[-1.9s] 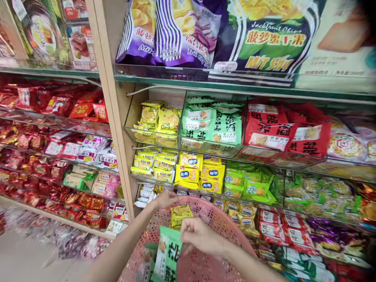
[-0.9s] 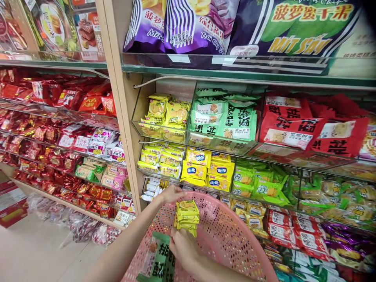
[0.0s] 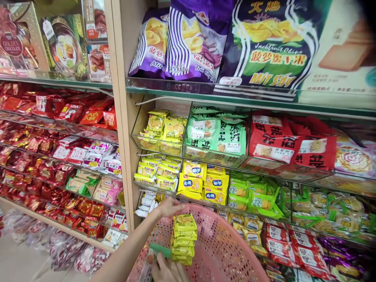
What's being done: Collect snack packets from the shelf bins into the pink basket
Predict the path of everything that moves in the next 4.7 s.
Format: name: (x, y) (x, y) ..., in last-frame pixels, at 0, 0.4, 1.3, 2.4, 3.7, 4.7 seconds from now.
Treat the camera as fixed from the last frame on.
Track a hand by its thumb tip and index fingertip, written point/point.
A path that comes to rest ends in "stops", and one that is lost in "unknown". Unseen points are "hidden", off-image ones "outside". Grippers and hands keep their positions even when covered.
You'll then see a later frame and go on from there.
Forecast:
pink plastic basket: (199, 251) (196, 226) (196, 220) (195, 224) hidden (200, 258)
green snack packet: hidden hidden hidden (208, 119) (172, 260) (155, 268)
right hand: outside/(152, 265) (199, 162)/(195, 161) (226, 115)/(222, 113) (230, 120)/(228, 123) (188, 229)/(190, 240) (167, 244)/(167, 248)

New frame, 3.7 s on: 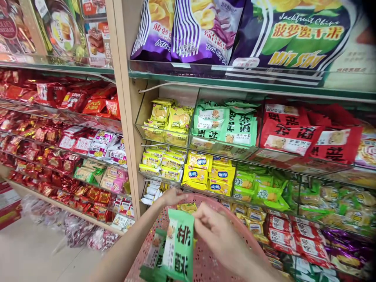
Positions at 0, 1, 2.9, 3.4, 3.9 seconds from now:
pink plastic basket: hidden (203, 243) (201, 217) (200, 212) (200, 210)
green snack packet: (179, 246) (161, 250) hidden hidden hidden
right hand: (194, 218)/(195, 228) (171, 229)/(171, 233) unknown

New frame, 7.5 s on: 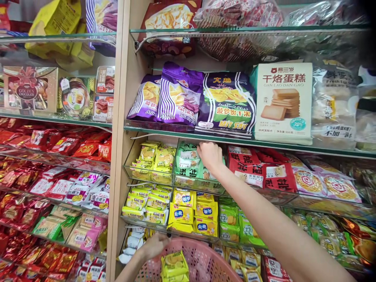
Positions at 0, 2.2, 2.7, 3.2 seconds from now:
pink plastic basket: (189, 265) outside outside outside
green snack packet: (189, 149) hidden hidden outside

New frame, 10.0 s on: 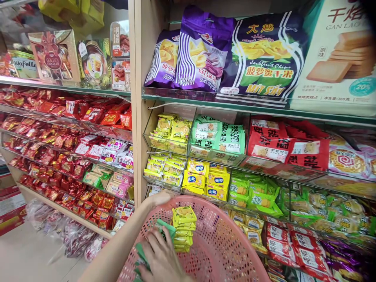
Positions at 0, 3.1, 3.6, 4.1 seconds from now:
pink plastic basket: hidden (195, 227) (192, 236) (189, 246)
green snack packet: hidden (218, 118) (206, 162) (166, 233)
right hand: (135, 272)/(138, 241) (236, 118)/(236, 112) (230, 155)/(230, 159) (180, 211)/(181, 215)

